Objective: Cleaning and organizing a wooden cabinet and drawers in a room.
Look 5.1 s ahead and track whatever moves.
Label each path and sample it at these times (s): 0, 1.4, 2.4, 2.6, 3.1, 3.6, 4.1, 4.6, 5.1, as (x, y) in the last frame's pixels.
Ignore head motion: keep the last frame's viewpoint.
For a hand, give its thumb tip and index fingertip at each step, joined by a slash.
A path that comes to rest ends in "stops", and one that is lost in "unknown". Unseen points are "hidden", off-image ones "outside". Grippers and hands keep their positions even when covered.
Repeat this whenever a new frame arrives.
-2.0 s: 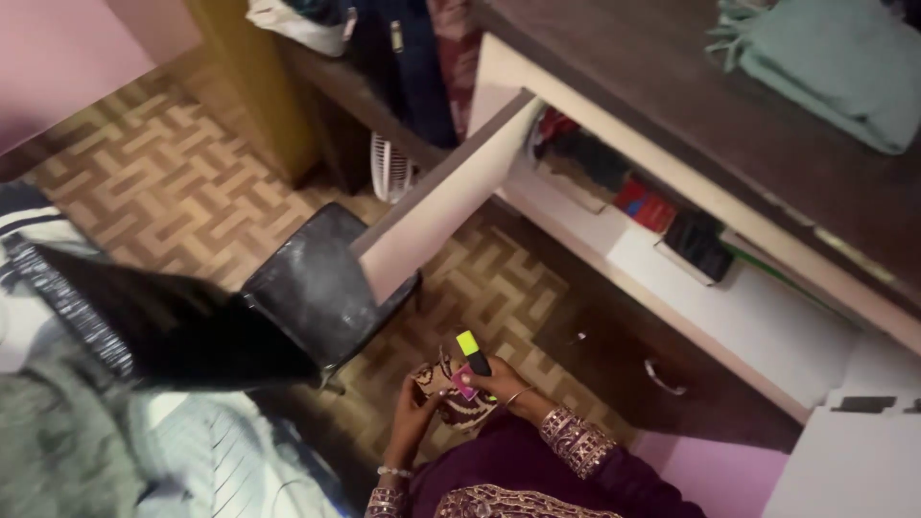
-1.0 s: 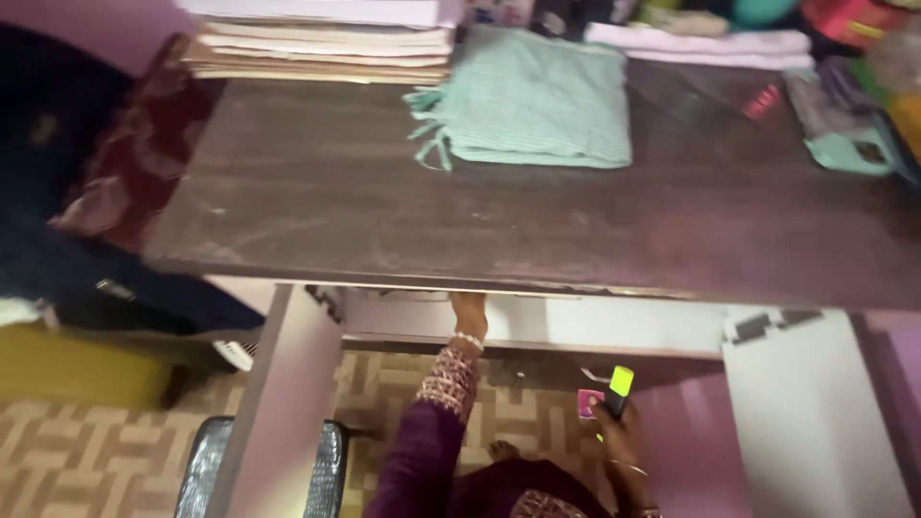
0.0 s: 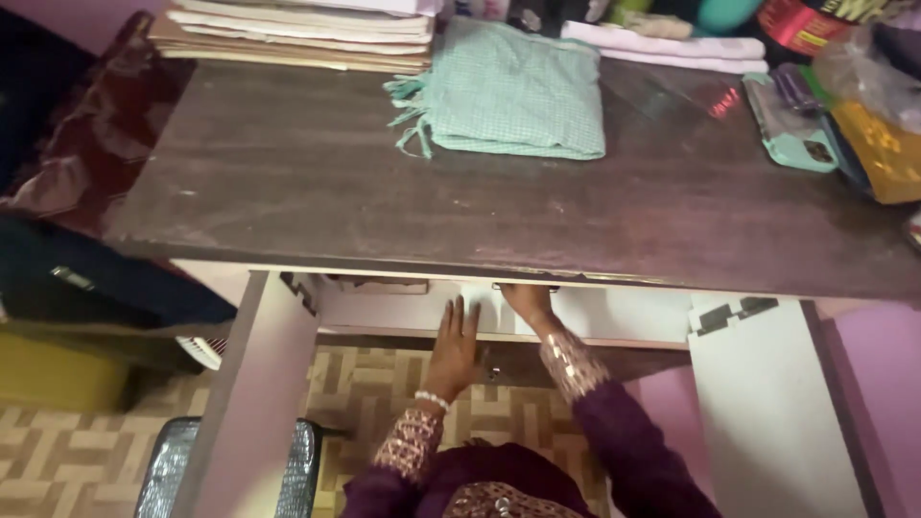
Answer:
left hand: (483, 346)/(470, 300) (447, 409)/(408, 385) outside outside outside outside outside outside outside
right hand: (501, 286)/(505, 273) (450, 266)/(453, 249) outside outside outside outside outside outside outside

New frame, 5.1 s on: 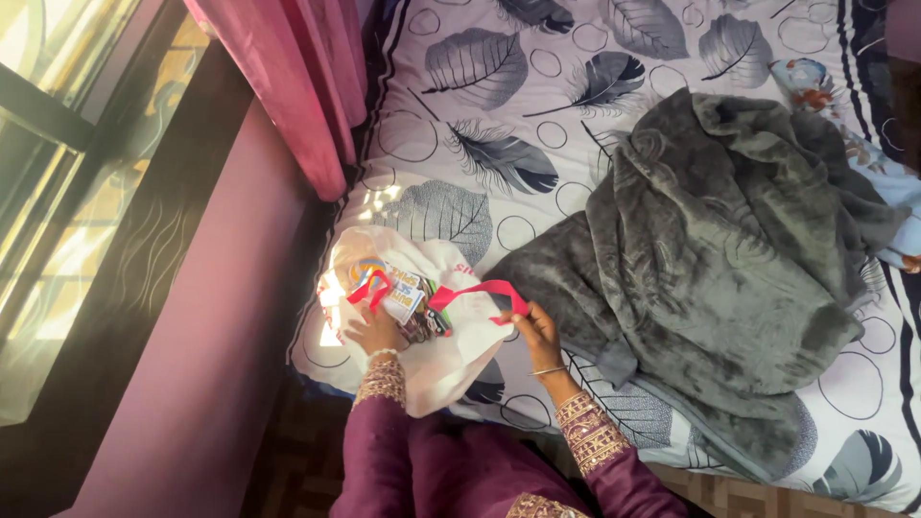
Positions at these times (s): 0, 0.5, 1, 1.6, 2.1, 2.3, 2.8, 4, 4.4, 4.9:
white plastic bag with red handles: (413, 317) (412, 315) (426, 326) (460, 360) (491, 347) (507, 372) (479, 387) (467, 360) (507, 462) outside
left hand: (400, 329)/(378, 305) (346, 334)/(345, 325) (395, 347)/(393, 323) (442, 374)/(448, 357) (435, 368)/(403, 310) (473, 378)/(474, 347) (463, 365)/(454, 362) (473, 385)/(480, 361) (513, 435)/(511, 439) outside
right hand: (515, 316)/(510, 317) (513, 310)/(511, 305) (515, 244)/(518, 237) (455, 369)/(447, 335) (489, 366)/(486, 376) (474, 409)/(470, 416) (544, 403)/(548, 365) (480, 390)/(513, 359) (493, 492)/(561, 447) outside

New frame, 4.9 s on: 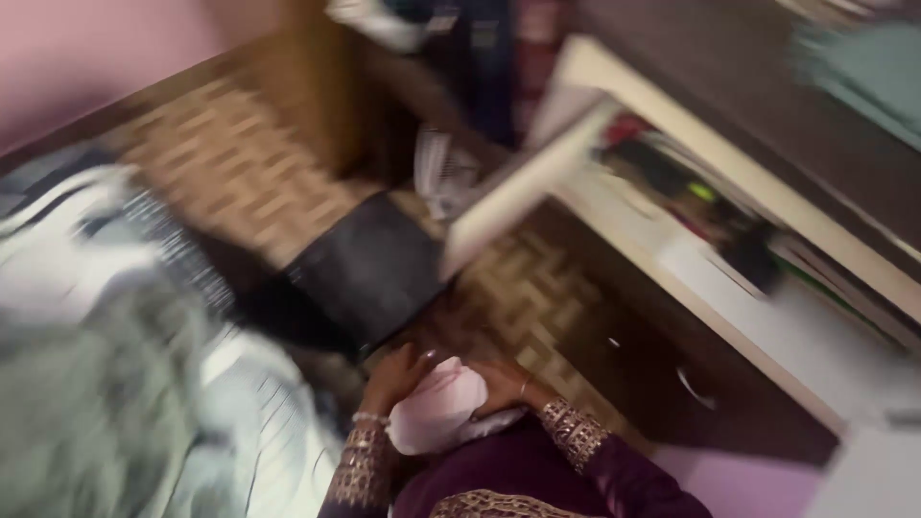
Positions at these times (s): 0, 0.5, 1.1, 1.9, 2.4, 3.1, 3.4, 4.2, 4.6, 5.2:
white plastic bag with red handles: (439, 404) (777, 325) outside (851, 321) (847, 312) (847, 312) (847, 312) (847, 312) hidden hidden
cabinet door with ring pull: (518, 187) (518, 187) (518, 187) (518, 187) (518, 187) (536, 192) (542, 193) (684, 159) (655, 165) (622, 168)
cabinet door with ring pull: (863, 482) (863, 482) (863, 482) (863, 482) (863, 482) outside (875, 489) (871, 344) (869, 318) (827, 304)
left hand: (433, 354)/(419, 359) (643, 342)/(644, 285) (770, 324)/(814, 288) (760, 301)/(757, 297) (714, 305)/(743, 264) unknown
right hand: (475, 416)/(465, 370) (774, 374)/(806, 337) outside outside (730, 474)/(720, 466) outside outside (743, 327)/(808, 330) (735, 267)/(814, 258) (669, 283)/(737, 270)

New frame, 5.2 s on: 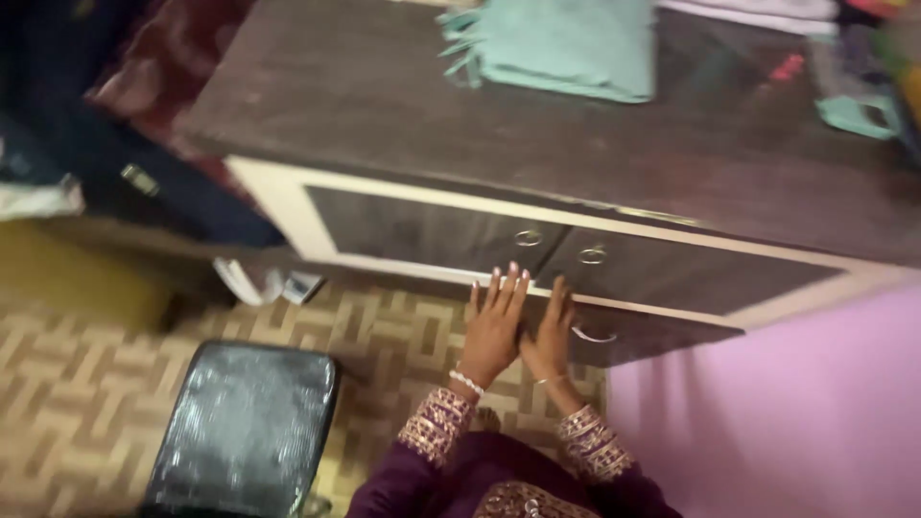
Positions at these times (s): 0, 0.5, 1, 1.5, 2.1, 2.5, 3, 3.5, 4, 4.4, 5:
small blue-grey wiping cloth: hidden hidden outside outside (327, 456) (538, 287) (528, 206) (544, 227) (618, 234) (684, 239) (812, 288)
left hand: (518, 322)/(520, 274) outside outside outside (366, 465)/(376, 445) (431, 308)/(425, 270) (520, 193)/(515, 157) (512, 187)/(499, 156) (582, 232)/(564, 179) (591, 222)/(572, 177) (587, 225)/(567, 183)
right hand: (517, 323)/(561, 280) (403, 460)/(379, 431) outside outside (355, 439)/(351, 402) (558, 297)/(563, 300) (524, 224)/(577, 216) (560, 247)/(555, 225) (615, 263)/(620, 243) (652, 261)/(657, 238) (782, 285)/(805, 287)

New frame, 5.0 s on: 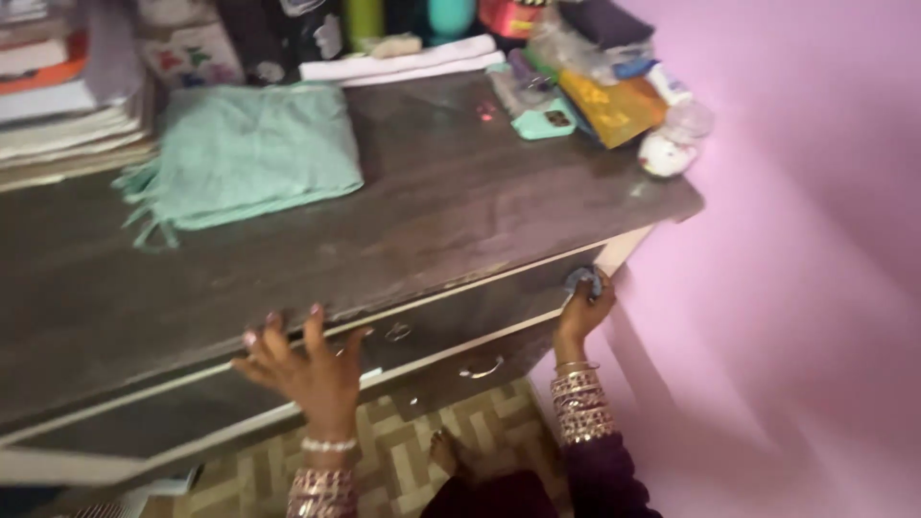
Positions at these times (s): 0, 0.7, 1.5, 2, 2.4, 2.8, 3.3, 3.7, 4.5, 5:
small blue-grey wiping cloth: (581, 282) hidden hidden hidden hidden hidden (616, 236) (546, 258) (632, 223) (505, 268)
left hand: (370, 324)/(317, 305) (499, 297)/(504, 263) (504, 270)/(530, 239) (523, 275)/(534, 237) (512, 271)/(530, 234) (505, 281)/(527, 243) (484, 295)/(507, 271) (433, 313)/(465, 282) (413, 320)/(440, 291) (413, 321)/(440, 292)
right hand: (574, 276)/(591, 270) (596, 243)/(643, 231) (573, 282)/(594, 284) (539, 296)/(560, 287) (519, 284)/(543, 258) (577, 253)/(610, 239) (583, 250)/(618, 230) (543, 265)/(569, 237) (595, 234)/(632, 222) (505, 277)/(504, 258)

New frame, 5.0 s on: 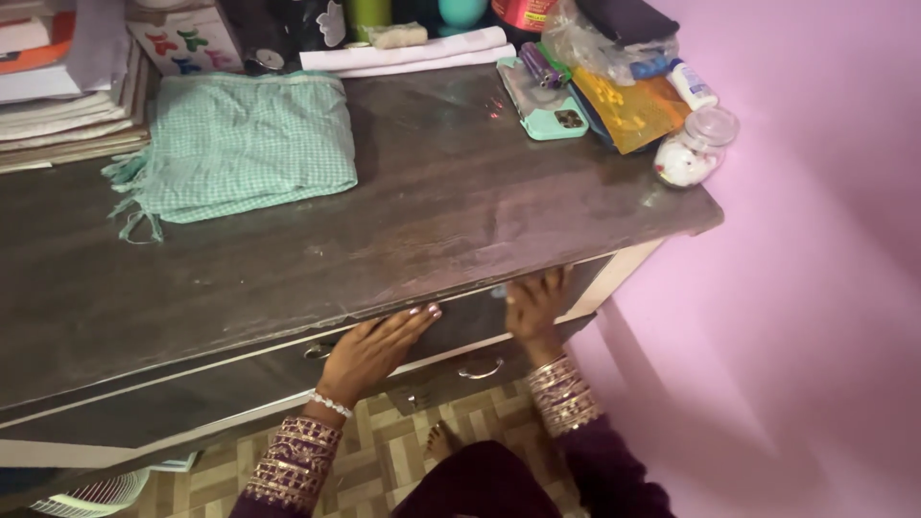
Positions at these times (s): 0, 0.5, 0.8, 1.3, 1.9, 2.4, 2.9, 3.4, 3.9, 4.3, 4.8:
small blue-grey wiping cloth: (504, 292) (621, 264) (559, 312) (473, 328) (438, 340) (521, 334) (515, 337) (465, 341) (392, 347) (363, 349) (359, 378)
left hand: (406, 339)/(435, 311) (409, 338)/(439, 312) (410, 339)/(436, 312) (412, 342)/(437, 316) (410, 341)/(433, 314) (416, 345)/(430, 315) (421, 339)/(439, 308) (388, 362)/(420, 329) (305, 402)/(308, 360) (309, 414)/(303, 365) (327, 399)/(318, 363)
right hand: (506, 295)/(506, 275) (616, 269)/(649, 254) (568, 301)/(584, 299) (470, 331)/(493, 305) (445, 347)/(452, 322) (514, 335)/(548, 320) (510, 367)/(507, 358) (430, 353)/(441, 322) (362, 372)/(387, 337) (349, 373)/(364, 339) (371, 392)/(353, 384)

